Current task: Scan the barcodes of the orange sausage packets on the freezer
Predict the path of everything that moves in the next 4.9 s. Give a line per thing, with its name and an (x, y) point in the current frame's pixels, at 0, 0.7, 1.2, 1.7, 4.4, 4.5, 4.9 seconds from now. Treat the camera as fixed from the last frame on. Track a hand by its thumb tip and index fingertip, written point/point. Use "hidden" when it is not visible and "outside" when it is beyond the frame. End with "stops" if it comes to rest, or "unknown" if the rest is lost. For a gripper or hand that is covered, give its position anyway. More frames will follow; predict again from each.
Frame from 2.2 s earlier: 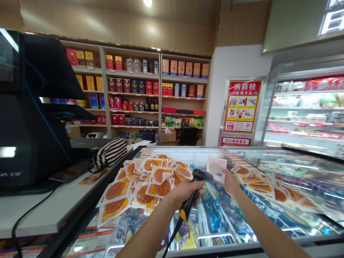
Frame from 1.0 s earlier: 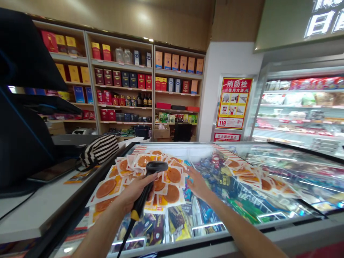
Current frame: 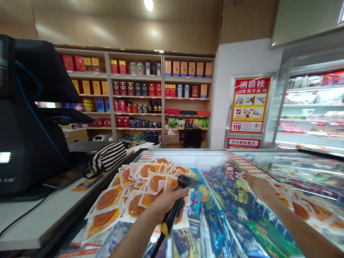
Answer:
black and yellow barcode scanner: (178, 198) (175, 205) (180, 208) (154, 197) (173, 202) (173, 202) (172, 199)
orange sausage packet: (248, 177) (218, 180) (216, 180) (208, 178) hidden hidden hidden
left hand: (188, 188)/(186, 196) (185, 196)/(185, 203) (191, 201)/(189, 210) (164, 189)/(162, 197) (184, 194)/(184, 201) (184, 194)/(184, 201) (184, 190)/(183, 198)
right hand: (249, 179)/(245, 175) (228, 183)/(222, 179) (226, 183)/(220, 180) (215, 179)/(212, 174) unknown

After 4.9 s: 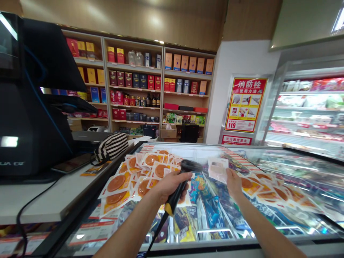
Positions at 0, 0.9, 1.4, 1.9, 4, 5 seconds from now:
black and yellow barcode scanner: (181, 180) (173, 177) (169, 176) (159, 177) (181, 184) (165, 180)
orange sausage packet: (218, 170) (218, 168) (214, 169) (200, 164) hidden hidden
left hand: (191, 172)/(189, 180) (182, 170)/(181, 178) (178, 170)/(176, 176) (169, 169)/(166, 177) (193, 178)/(189, 184) (177, 172)/(173, 180)
right hand: (227, 169)/(224, 169) (227, 169)/(224, 169) (222, 169)/(219, 169) (206, 164)/(204, 162) unknown

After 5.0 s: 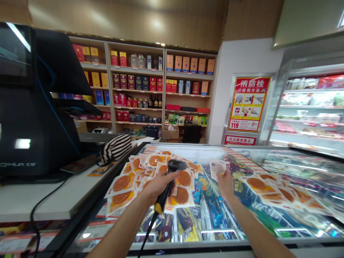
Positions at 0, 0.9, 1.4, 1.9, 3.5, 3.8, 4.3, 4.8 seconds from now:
black and yellow barcode scanner: (169, 180) (145, 186) (182, 183) (186, 182) (162, 180) (133, 183) (132, 187) (178, 183)
orange sausage packet: (218, 170) (183, 178) hidden hidden hidden hidden hidden hidden
orange sausage packet: (256, 184) (256, 184) (256, 184) (229, 171) (214, 169) (176, 161) stops
left hand: (180, 172)/(176, 180) (155, 177)/(152, 185) (192, 176)/(187, 183) (196, 176)/(192, 181) (172, 171)/(171, 178) (144, 174)/(143, 181) (143, 177)/(141, 184) (188, 174)/(184, 182)
right hand: (219, 173)/(218, 171) (208, 170)/(207, 164) (254, 188)/(255, 184) (230, 175)/(228, 173) (218, 173)/(217, 170) (192, 165)/(191, 161) (193, 167)/(192, 162) (254, 190)/(258, 188)

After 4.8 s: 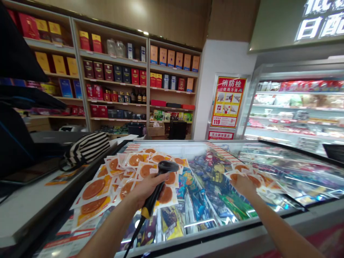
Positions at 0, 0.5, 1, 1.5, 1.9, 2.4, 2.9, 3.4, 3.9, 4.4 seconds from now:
black and yellow barcode scanner: (159, 183) (157, 182) (157, 181) (154, 182) (112, 186) (88, 199) (145, 184) (157, 183) (155, 183) (162, 186)
orange sausage packet: (237, 178) (214, 164) (196, 166) (198, 166) (178, 162) (154, 164) hidden hidden hidden hidden
orange sausage packet: hidden (238, 183) (238, 183) (238, 183) (238, 183) (238, 183) (233, 178) (231, 170) (200, 164) (198, 162)
left hand: (169, 173)/(165, 182) (167, 173)/(164, 182) (167, 171)/(167, 180) (164, 170)/(163, 180) (126, 173)/(124, 183) (104, 182)/(103, 193) (156, 173)/(154, 181) (167, 174)/(164, 183) (165, 174)/(164, 182) (172, 179)/(172, 187)
right hand: (231, 180)/(235, 178) (220, 165)/(219, 165) (206, 166)/(205, 165) (207, 165)/(206, 164) (185, 160)/(183, 159) (157, 164)/(154, 161) (225, 177)/(233, 172) (228, 171)/(226, 170) (208, 164)/(208, 163) (206, 162)/(206, 161)

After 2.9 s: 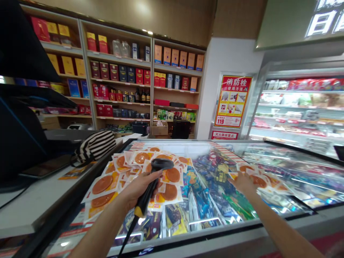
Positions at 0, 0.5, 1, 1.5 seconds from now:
black and yellow barcode scanner: (152, 181) (164, 180) (162, 180) (169, 183)
orange sausage packet: (238, 178) (236, 170) (205, 163) (203, 161)
left hand: (163, 171)/(161, 178) (173, 172)/(170, 180) (172, 171)/(170, 179) (179, 177)/(178, 184)
right hand: (230, 177)/(238, 172) (233, 171)/(231, 170) (213, 163)/(213, 163) (210, 161)/(211, 161)

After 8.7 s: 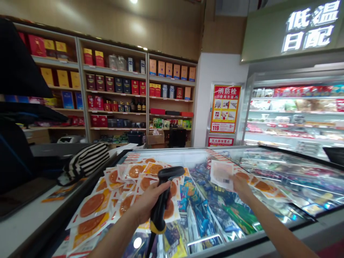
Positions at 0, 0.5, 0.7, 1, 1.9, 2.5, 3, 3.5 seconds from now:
black and yellow barcode scanner: (163, 193) (154, 205) (155, 204) (141, 195) (147, 193) (154, 193) (152, 198) (142, 198)
orange sausage packet: (223, 175) (200, 170) (199, 170) (197, 169) (179, 188) stops
orange sausage packet: hidden hidden hidden (218, 177) (222, 175) (204, 169) (199, 166) (194, 164)
left hand: (169, 181)/(168, 190) (167, 197)/(163, 204) (168, 195)/(164, 203) (156, 186)/(151, 195) (158, 185)/(153, 193) (165, 183)/(160, 193) (162, 197)/(157, 202) (156, 195)/(153, 200)
right hand: (230, 175)/(227, 176) (205, 170)/(205, 169) (202, 171)/(202, 169) (202, 171)/(200, 171) (227, 178)/(220, 178) (211, 167)/(211, 166) unknown

